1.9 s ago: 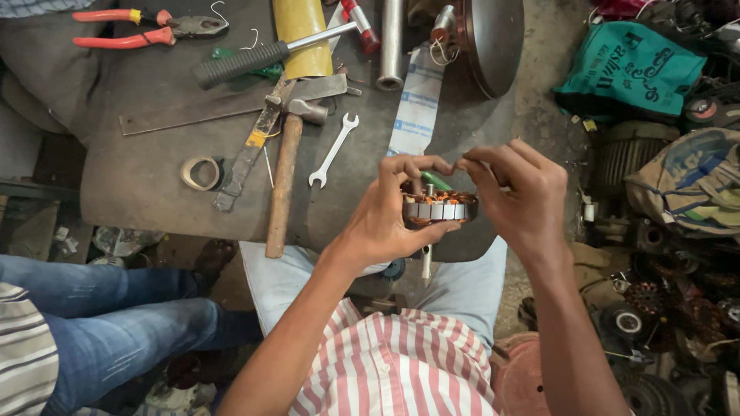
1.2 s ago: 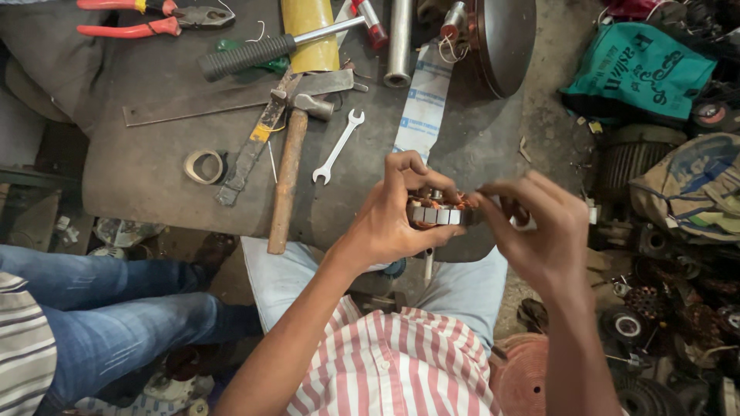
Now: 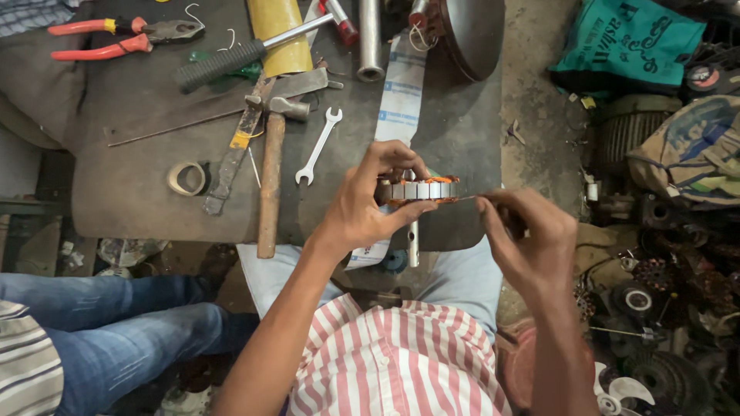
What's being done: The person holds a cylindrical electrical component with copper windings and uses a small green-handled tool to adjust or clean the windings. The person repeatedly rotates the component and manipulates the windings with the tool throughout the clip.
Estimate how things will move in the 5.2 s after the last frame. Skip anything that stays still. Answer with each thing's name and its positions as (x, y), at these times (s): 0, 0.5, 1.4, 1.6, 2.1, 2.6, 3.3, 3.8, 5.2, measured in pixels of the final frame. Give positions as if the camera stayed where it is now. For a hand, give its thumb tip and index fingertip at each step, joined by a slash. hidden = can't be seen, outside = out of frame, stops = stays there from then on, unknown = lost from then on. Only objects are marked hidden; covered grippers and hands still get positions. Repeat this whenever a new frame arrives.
copper-wound motor stator: (421, 191) (424, 203) (425, 212) (421, 213) (423, 200) (423, 196) (424, 190) (422, 195) (417, 200)
left hand: (435, 208)/(410, 154) (441, 221)/(416, 177) (443, 242)/(407, 157) (440, 237)/(407, 147) (440, 220)/(400, 151) (433, 224)/(401, 152) (437, 211)/(433, 190) (435, 213)/(430, 195) (440, 220)/(385, 153)
right hand: (483, 203)/(488, 196) (466, 190)/(469, 179) (441, 172)/(442, 162) (443, 170)/(441, 159) (468, 223)/(474, 212) (444, 234)/(440, 222) (480, 195)/(495, 187) (458, 177)/(472, 164) (421, 159)/(437, 146)

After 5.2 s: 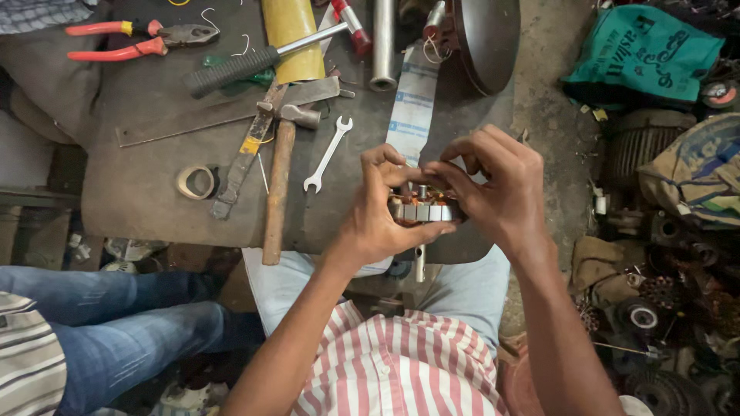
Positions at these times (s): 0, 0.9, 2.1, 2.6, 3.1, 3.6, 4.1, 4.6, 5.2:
copper-wound motor stator: (425, 209) (425, 204) (428, 216) (439, 228) (444, 234) (439, 236) (433, 222) (434, 200) (437, 204)
left hand: (448, 231)/(395, 162) (439, 226)/(419, 178) (446, 241)/(432, 209) (456, 257)/(426, 171) (457, 269)/(441, 148) (455, 268)/(432, 141) (450, 259)/(426, 144) (441, 216)/(444, 190) (447, 223)/(449, 195)
right hand: (432, 169)/(449, 157) (433, 249)/(433, 240) (465, 200)/(464, 187) (445, 191)/(460, 179) (437, 183)/(448, 169) (457, 209)/(465, 193) (464, 264)/(458, 244) (454, 258)/(444, 234) (496, 227)/(500, 216)

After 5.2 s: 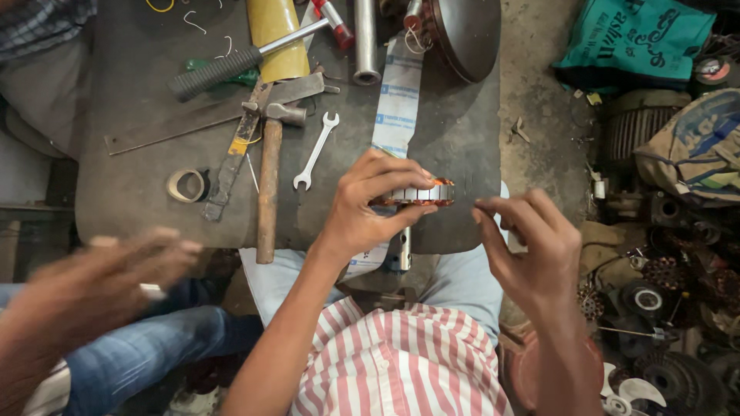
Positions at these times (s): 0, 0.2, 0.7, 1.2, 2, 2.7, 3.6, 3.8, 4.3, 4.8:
left hand: (429, 211)/(429, 182) (427, 214)/(428, 187) (432, 221)/(431, 198) (439, 221)/(386, 149) (425, 210)/(417, 174) (425, 210)/(416, 178) (433, 216)/(418, 184) (433, 215)/(387, 141) (437, 214)/(379, 118) (429, 211)/(411, 152)
right hand: (478, 212)/(480, 201) (473, 190)/(475, 176) (444, 178)/(443, 164) (418, 163)/(425, 149) (435, 225)/(431, 209) (467, 227)/(457, 207) (442, 176)/(440, 162) (429, 167)/(433, 153) (425, 154)/(439, 144) (447, 208)/(441, 198)

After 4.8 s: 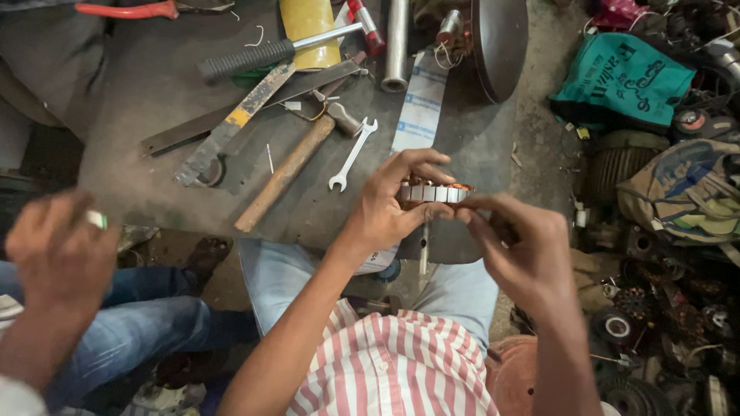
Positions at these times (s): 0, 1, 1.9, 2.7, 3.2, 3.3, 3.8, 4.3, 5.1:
copper-wound motor stator: (435, 194) (438, 201) (436, 202) (436, 196) (437, 196) (438, 196) (434, 198) (437, 202) (436, 210)
left hand: (452, 215)/(442, 157) (453, 219)/(449, 192) (457, 219)/(413, 153) (450, 213)/(419, 146) (447, 213)/(433, 162) (447, 211)/(434, 166) (446, 227)/(435, 192) (447, 218)/(440, 199) (450, 233)/(445, 211)
right hand: (469, 214)/(464, 204) (491, 200)/(506, 193) (451, 167)/(464, 156) (498, 172)/(505, 165) (462, 239)/(456, 224) (455, 242)/(450, 229) (480, 236)/(468, 213) (484, 187)/(493, 177) (460, 167)/(466, 160)

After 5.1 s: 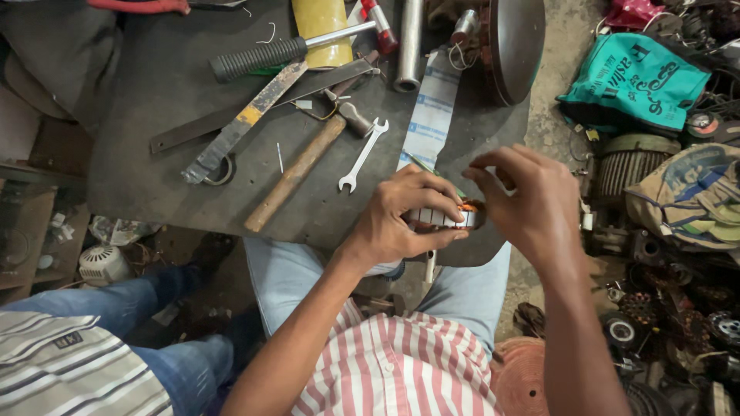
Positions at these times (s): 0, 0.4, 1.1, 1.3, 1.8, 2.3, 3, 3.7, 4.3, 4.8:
left hand: (458, 239)/(454, 216) (463, 237)/(422, 175) (460, 222)/(413, 179) (457, 215)/(414, 177) (458, 224)/(420, 180) (464, 223)/(435, 187) (467, 238)/(443, 193) (463, 233)/(426, 164) (465, 242)/(440, 179) (465, 245)/(442, 187)
right hand: (471, 172)/(477, 165) (457, 152)/(460, 147) (491, 178)/(496, 177) (486, 229)/(483, 218) (469, 258)/(464, 242) (514, 235)/(506, 219) (484, 196)/(480, 180) (463, 185)/(469, 168) (479, 233)/(478, 220) (496, 236)/(492, 224)

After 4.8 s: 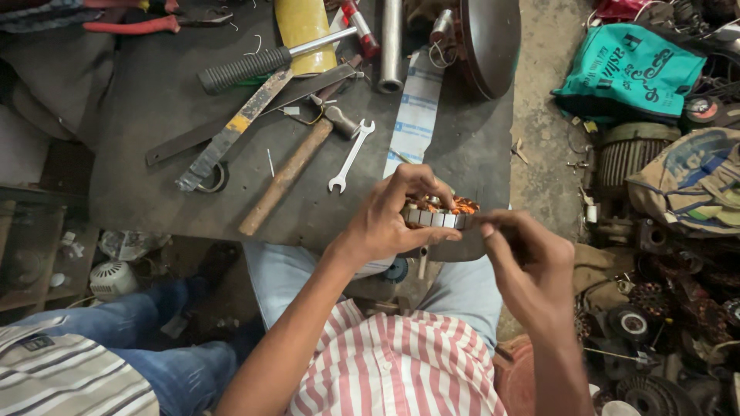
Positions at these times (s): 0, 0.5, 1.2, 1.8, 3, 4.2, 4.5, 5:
copper-wound motor stator: (439, 215) (438, 215) (431, 194) (430, 202) (433, 206) (429, 196) stops
left hand: (456, 240)/(429, 182) (454, 247)/(433, 189) (442, 213)/(426, 185) (443, 222)/(429, 194) (454, 221)/(407, 161) (436, 215)/(412, 167) (438, 217)/(424, 174) (443, 235)/(432, 194)
right hand: (486, 229)/(482, 217) (469, 259)/(463, 238) (462, 270)/(446, 236) (488, 183)/(495, 175) (445, 158)/(451, 147) (448, 234)/(438, 212) (457, 236)/(444, 215) (463, 249)/(447, 221)

